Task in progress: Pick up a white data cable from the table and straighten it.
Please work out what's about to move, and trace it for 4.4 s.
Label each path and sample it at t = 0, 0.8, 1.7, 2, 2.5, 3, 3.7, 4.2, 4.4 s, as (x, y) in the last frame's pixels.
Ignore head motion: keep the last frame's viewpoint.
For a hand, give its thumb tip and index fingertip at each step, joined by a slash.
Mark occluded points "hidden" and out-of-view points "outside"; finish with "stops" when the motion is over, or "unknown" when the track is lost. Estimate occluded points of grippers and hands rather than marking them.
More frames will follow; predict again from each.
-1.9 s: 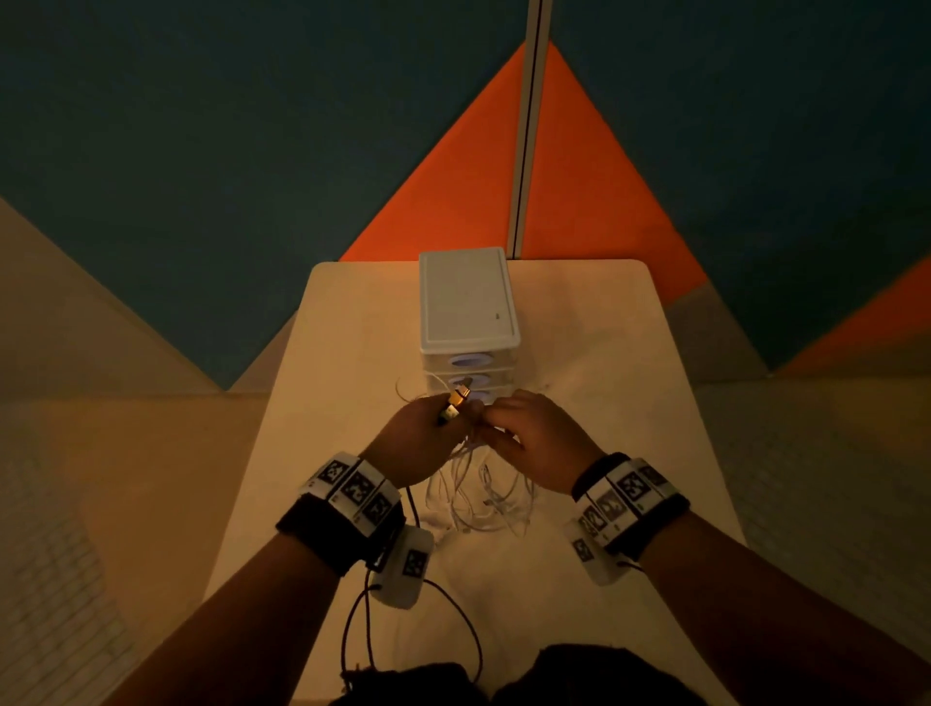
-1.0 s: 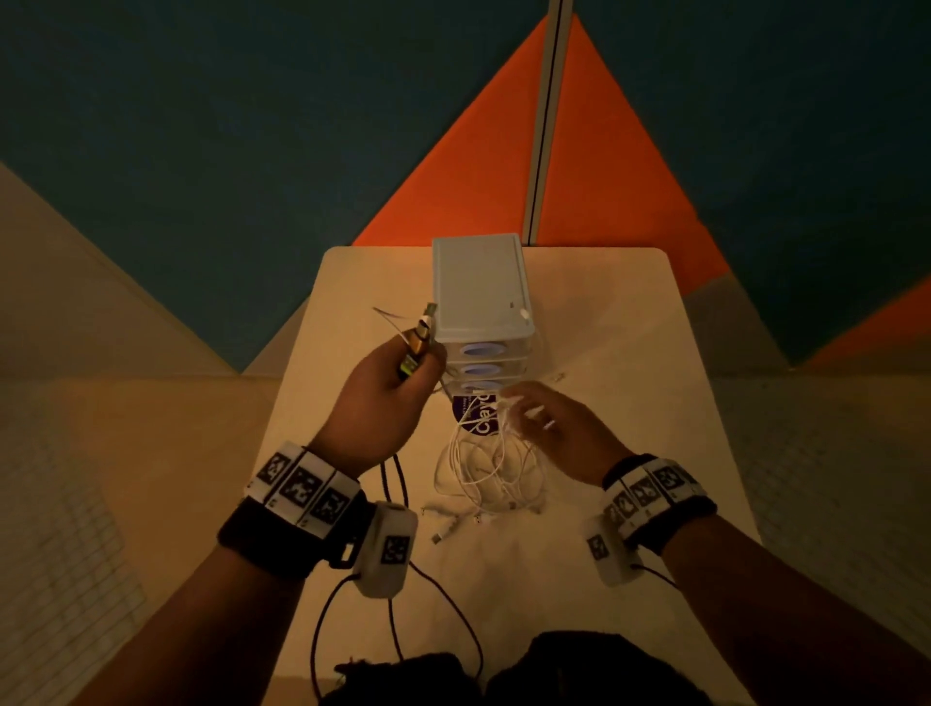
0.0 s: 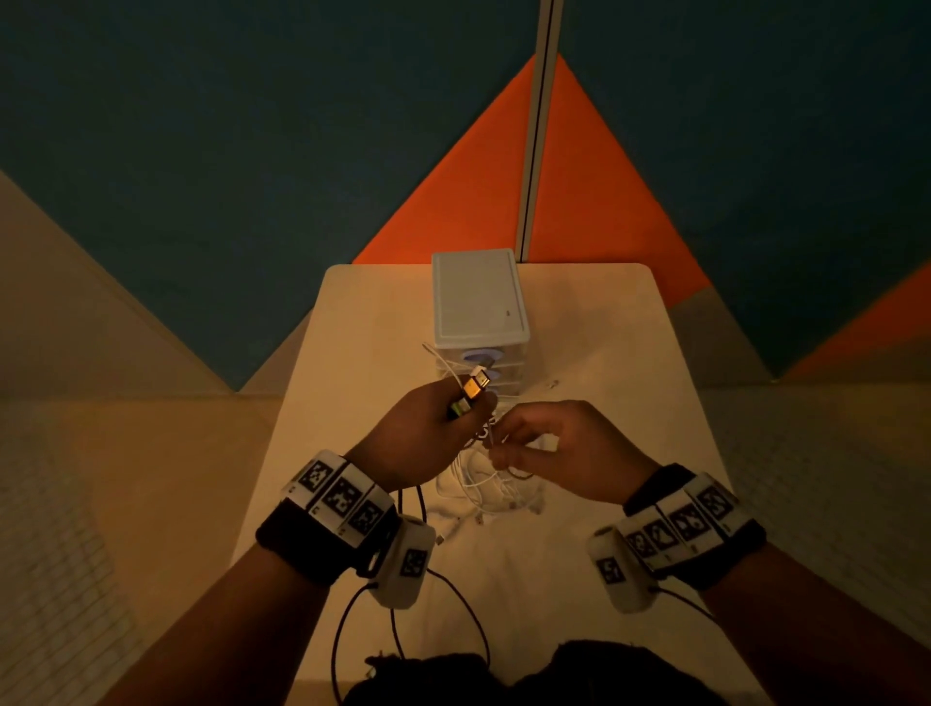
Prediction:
bunch of black cables with gold and green plugs: (468, 393) (439, 391) (399, 381) (431, 397) (430, 393) (432, 393) (374, 349) (280, 319) (300, 324)
white data cable: (490, 441) (471, 502) (605, 494) (591, 521) (536, 516) (525, 533) (514, 490) (554, 499) (540, 536)
left hand: (496, 390)/(494, 413) (477, 391)/(476, 418) (444, 379)/(441, 411) (469, 382)/(479, 432) (464, 385)/(480, 420) (476, 383)/(480, 444) (416, 331)/(395, 373) (306, 294)/(335, 324) (333, 301)/(347, 344)
right hand: (493, 452)/(489, 442) (549, 550)/(529, 495) (647, 529)/(627, 546) (592, 615)/(554, 525) (516, 410)/(497, 407) (496, 422)/(485, 394) (520, 496)/(519, 486) (613, 538)/(635, 604) (617, 594)/(624, 645)

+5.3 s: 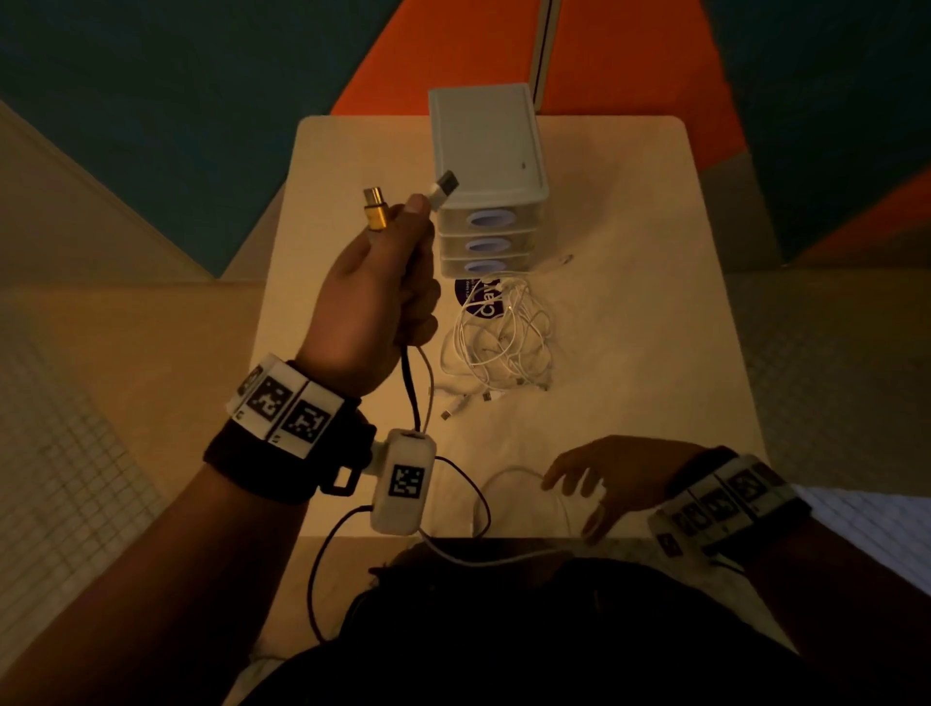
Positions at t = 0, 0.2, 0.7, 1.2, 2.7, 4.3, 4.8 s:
bunch of black cables with gold and green plugs: (377, 217) (359, 219) (333, 221) (444, 261) (362, 246) (426, 392) (460, 462)
white data cable: (487, 562) (472, 537) (531, 474) (517, 475) (549, 429) (515, 498) (508, 548)
left hand: (421, 211)/(410, 258) (402, 210)/(398, 259) (375, 211)/(381, 259) (480, 253)/(459, 299) (405, 269)/(390, 277) (465, 423)/(427, 417) unknown
right hand: (586, 547)/(547, 494) (555, 549)/(562, 552) (607, 570)/(594, 557) (520, 484)/(491, 429) (659, 572)/(690, 592) unknown

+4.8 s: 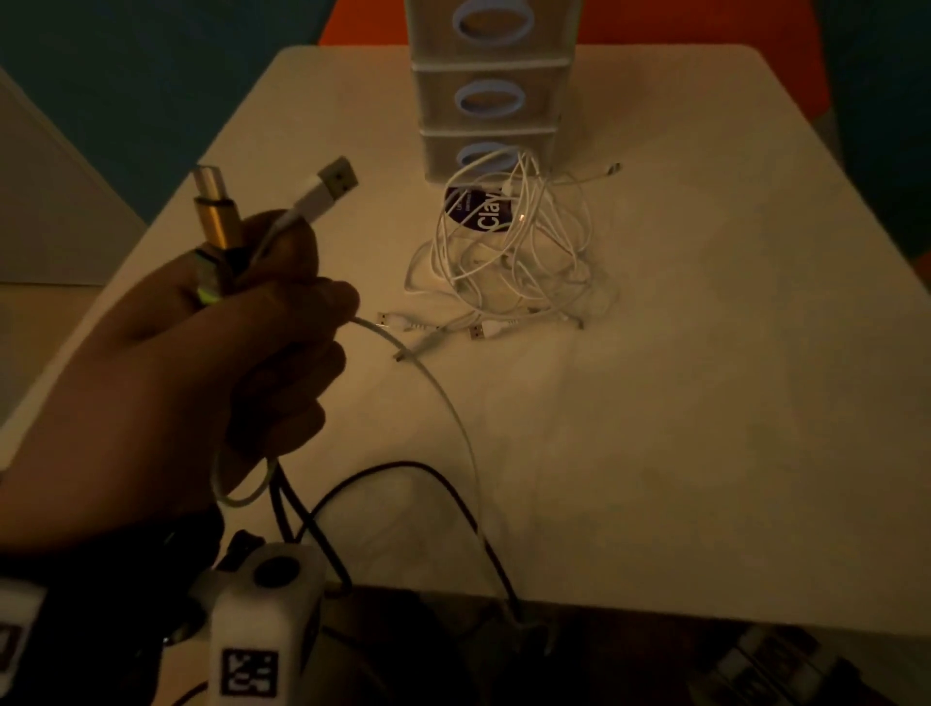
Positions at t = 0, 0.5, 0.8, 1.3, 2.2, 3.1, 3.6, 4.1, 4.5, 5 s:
bunch of black cables with gold and green plugs: (284, 167) (380, 443) (107, 258) hidden outside (140, 372) (287, 65) (502, 139) (418, 102) (420, 109)
white data cable: (465, 565) outside (526, 637) hidden outside (257, 643) (372, 442) (443, 486) (439, 430) (446, 475)
white data cable: hidden hidden hidden hidden (438, 534) (474, 312) (627, 126) (580, 83) (496, 180) (490, 196)
tangle of white cables: (506, 245) (506, 245) (506, 245) (506, 245) (506, 245) (506, 245) (528, 251) (546, 244) (522, 236) (508, 257)

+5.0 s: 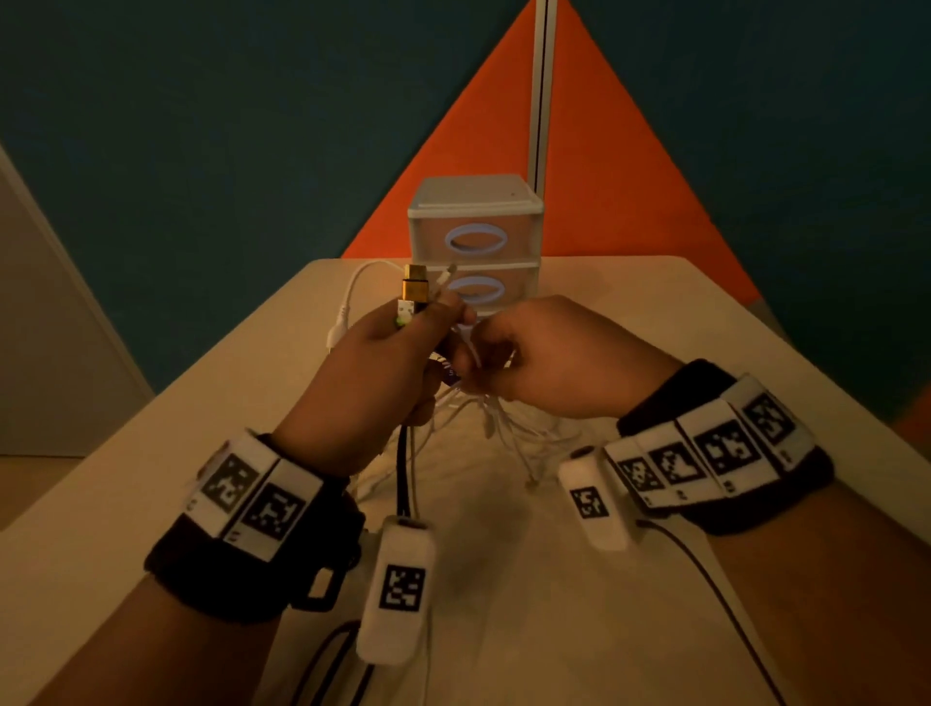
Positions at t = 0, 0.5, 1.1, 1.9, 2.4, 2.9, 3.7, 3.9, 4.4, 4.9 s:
bunch of black cables with gold and green plugs: (415, 293) (441, 341) (420, 331) (426, 329) (429, 328) (427, 337) (374, 242) (217, 230) (227, 455) (126, 369)
white data cable: (473, 357) (503, 317) (583, 264) (552, 405) (528, 436) (589, 333) (567, 303) (593, 296) (917, 450) hidden
tangle of white cables: (495, 415) (509, 383) (487, 370) (484, 397) (472, 410) (489, 399) (453, 431) stops
left hand: (449, 291)/(467, 330) (472, 348)/(468, 386) (434, 328)/(432, 377) (438, 330)/(432, 379) (441, 329)/(431, 375) (443, 338)/(439, 385) (415, 248)/(428, 320) (318, 240)/(331, 335) (325, 422)/(422, 521) (183, 294)/(390, 382)
right hand: (467, 377)/(472, 381) (504, 268)/(507, 286) (597, 210)/(591, 226) (553, 299)/(576, 308) (495, 409)/(512, 417) (598, 253)/(585, 254) (566, 354)/(548, 372) (655, 356)/(651, 397) (801, 239)/(771, 237) (444, 531)/(383, 465)

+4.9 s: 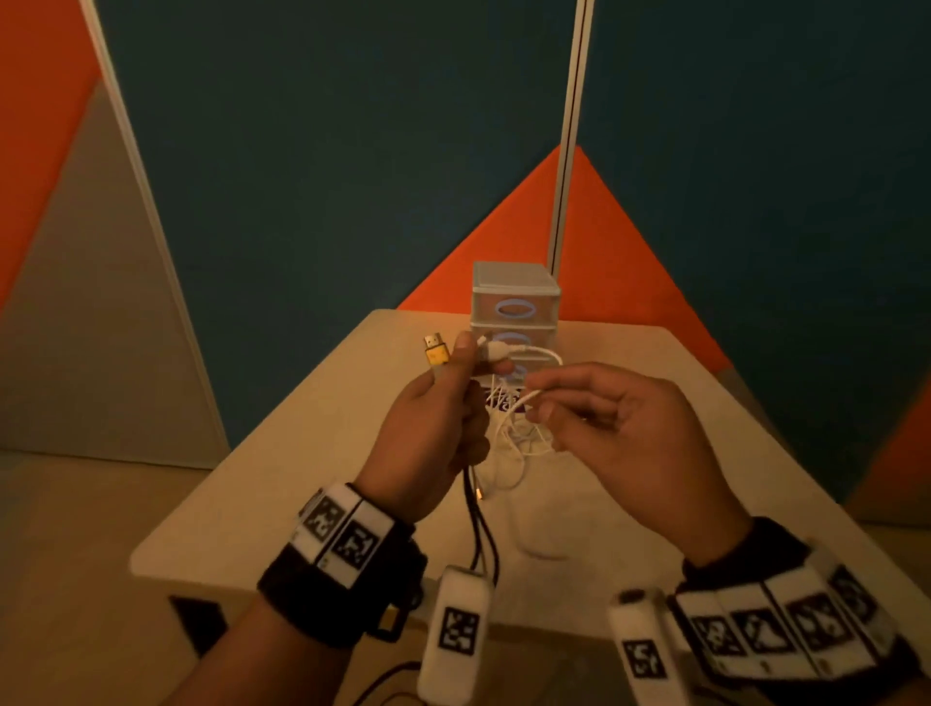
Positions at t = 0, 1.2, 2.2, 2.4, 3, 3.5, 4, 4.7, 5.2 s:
bunch of black cables with gold and green plugs: (438, 357) (358, 359) (483, 465) (497, 473) (509, 494) (483, 483) (386, 434) (371, 394) (459, 357)
white data cable: (524, 399) (486, 628) (490, 630) (496, 623) (500, 623) (495, 612) (433, 583) (413, 529) (437, 437)
white data cable: hidden (450, 453) (450, 453) (450, 453) (450, 453) (450, 453) (478, 439) (460, 420) (510, 364)
tangle of white cables: (512, 434) (512, 434) (512, 434) (512, 434) (512, 434) (512, 434) (512, 434) (504, 457) (523, 417)
left hand: (471, 335)/(516, 370) (382, 330)/(419, 381) (544, 493)/(536, 504) (546, 520)/(532, 547) (547, 505)/(556, 523) (513, 492)/(531, 523) (427, 440)/(429, 445) (411, 396)/(416, 399) (492, 364)/(480, 383)
right hand: (540, 411)/(527, 386) outside (505, 442)/(496, 444) (518, 455)/(504, 426) (512, 481)/(482, 442) (479, 472)/(457, 440) (485, 440)/(481, 447) (455, 425)/(461, 423) (504, 367)/(512, 366)

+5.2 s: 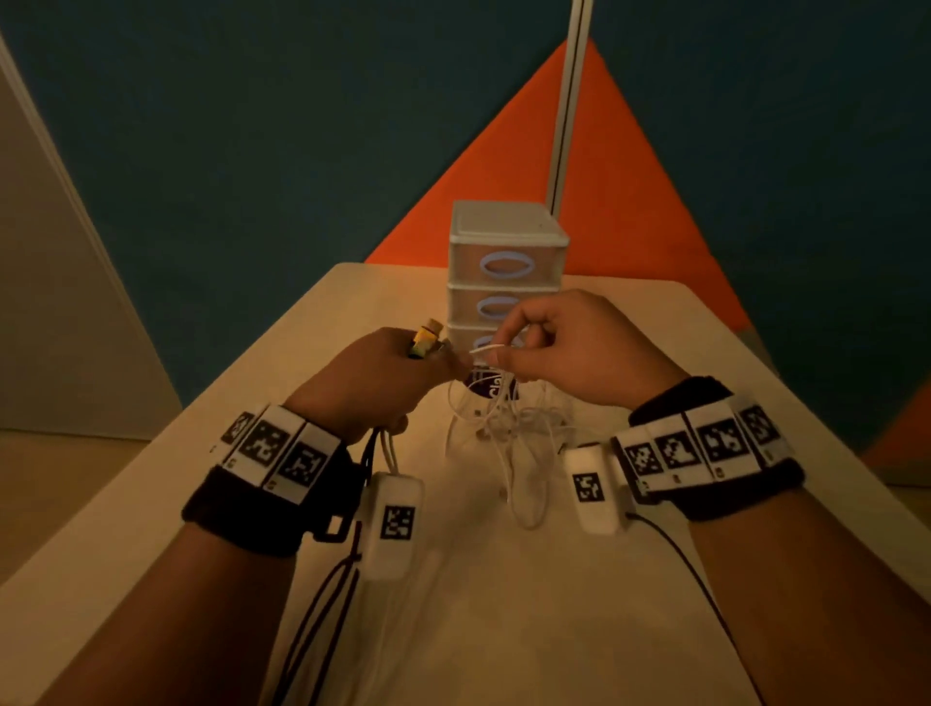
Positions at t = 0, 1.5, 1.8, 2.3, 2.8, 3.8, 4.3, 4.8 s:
bunch of black cables with gold and green plugs: (425, 341) (466, 374) (463, 376) (466, 364) (431, 340) (460, 361) (437, 344) (427, 340)
white data cable: (393, 459) (447, 546) (444, 540) (455, 548) (449, 547) (459, 540) (451, 536) (447, 534)
white data cable: (498, 349) (521, 341) (521, 340) (499, 354) (497, 382) (502, 378) (496, 371) (500, 354)
tangle of white cables: (516, 419) (541, 440) (542, 441) (531, 454) (524, 448) (530, 448) (524, 436) (522, 433)
left hand: (471, 352)/(456, 377) (516, 371)/(489, 406) (485, 380)/(490, 395) (508, 384)/(490, 391) (482, 341)/(472, 363) (529, 380)/(486, 402) (474, 347)/(459, 375) (457, 342)/(444, 379)
right hand: (489, 357)/(501, 354) (524, 298)/(522, 297) (524, 302)/(521, 302) (489, 332)/(490, 327) (520, 412)/(505, 396) (502, 374)/(509, 383) (516, 394)/(520, 394) (501, 371)/(517, 367)

